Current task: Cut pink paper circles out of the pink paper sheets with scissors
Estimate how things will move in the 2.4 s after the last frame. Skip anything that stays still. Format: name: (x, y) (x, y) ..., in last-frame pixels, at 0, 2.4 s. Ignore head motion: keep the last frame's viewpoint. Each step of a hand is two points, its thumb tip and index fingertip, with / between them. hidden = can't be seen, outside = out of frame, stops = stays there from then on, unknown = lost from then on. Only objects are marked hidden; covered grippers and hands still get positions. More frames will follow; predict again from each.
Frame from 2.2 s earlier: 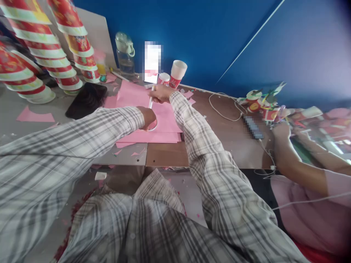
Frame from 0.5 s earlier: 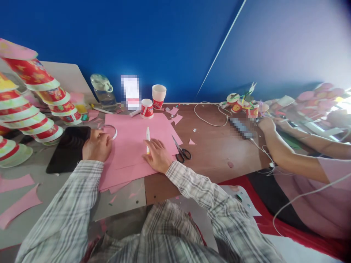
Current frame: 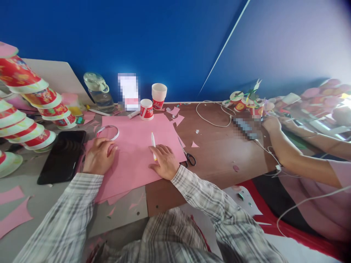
white pen with yellow end: (154, 145) (166, 135)
pink paper sheet with round cutout: (134, 155) (124, 146)
left hand: (115, 148)/(115, 142) (101, 141)/(108, 150)
right hand: (148, 165)/(148, 147) (160, 150)/(160, 138)

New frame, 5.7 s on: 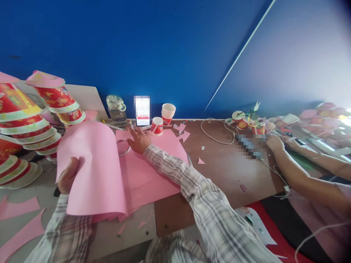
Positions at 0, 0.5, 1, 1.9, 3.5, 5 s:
pink paper sheet with round cutout: hidden hidden (121, 150) (126, 160) (140, 177) hidden
black-handled scissors: (190, 160) (190, 160) (193, 170) (169, 178) (182, 147) (164, 166)
right hand: (128, 139)/(130, 129) (193, 159)/(193, 151) (191, 177)/(192, 168) (176, 185)/(167, 175) (175, 152)/(176, 144) (163, 163)/(161, 167)

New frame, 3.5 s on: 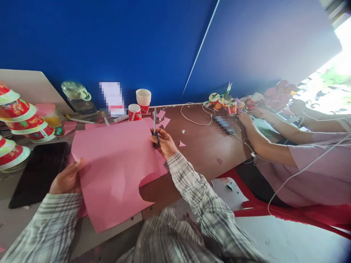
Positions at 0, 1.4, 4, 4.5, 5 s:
pink paper sheet with round cutout: (115, 169) hidden (109, 176) (103, 180) (99, 183)
black-handled scissors: (155, 131) (139, 153) (137, 148) (134, 152) (137, 151)
right hand: (150, 138)/(152, 130) (138, 151)/(138, 156) (140, 154)/(133, 152) (133, 160)/(131, 157) (135, 159)/(134, 154)

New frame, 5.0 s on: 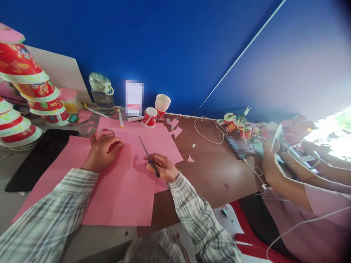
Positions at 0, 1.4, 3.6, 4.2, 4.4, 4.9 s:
black-handled scissors: (149, 158) (142, 162) hidden (136, 159) stops
right hand: (144, 166)/(143, 159) (140, 171)/(138, 161) unknown

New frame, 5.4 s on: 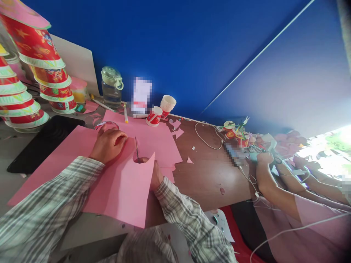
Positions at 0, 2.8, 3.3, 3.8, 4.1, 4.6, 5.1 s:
pink paper sheet with round cutout: (103, 178) (102, 174) (102, 174) (101, 174) (102, 173) (102, 171) (102, 169)
black-handled scissors: (138, 154) (144, 155) stops
right hand: (135, 174)/(134, 164) (143, 165)/(144, 163) (146, 164)/(147, 161) unknown

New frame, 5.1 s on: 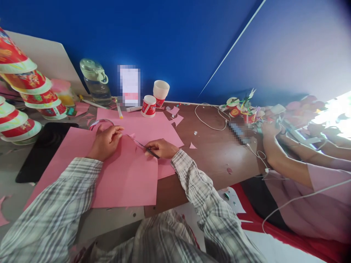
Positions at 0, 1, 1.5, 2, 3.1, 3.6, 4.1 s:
pink paper sheet with round cutout: (105, 168) (105, 168) (104, 168) (105, 168) (109, 172) (129, 170) (132, 150)
black-handled scissors: (146, 149) (145, 149) (145, 149) (145, 149) (149, 137) (153, 136) (176, 123)
left hand: (119, 135)/(123, 129) (121, 135)/(124, 129) (121, 135)/(124, 129) (122, 136)/(124, 129) (123, 134)/(125, 128) (140, 134)/(143, 126) (106, 142)/(110, 131)
right hand: (145, 154)/(144, 151) (145, 154)/(143, 151) (144, 154)/(143, 151) (145, 155)/(143, 152) (145, 146)/(145, 134) (150, 143)/(150, 132) (168, 126)/(173, 122)

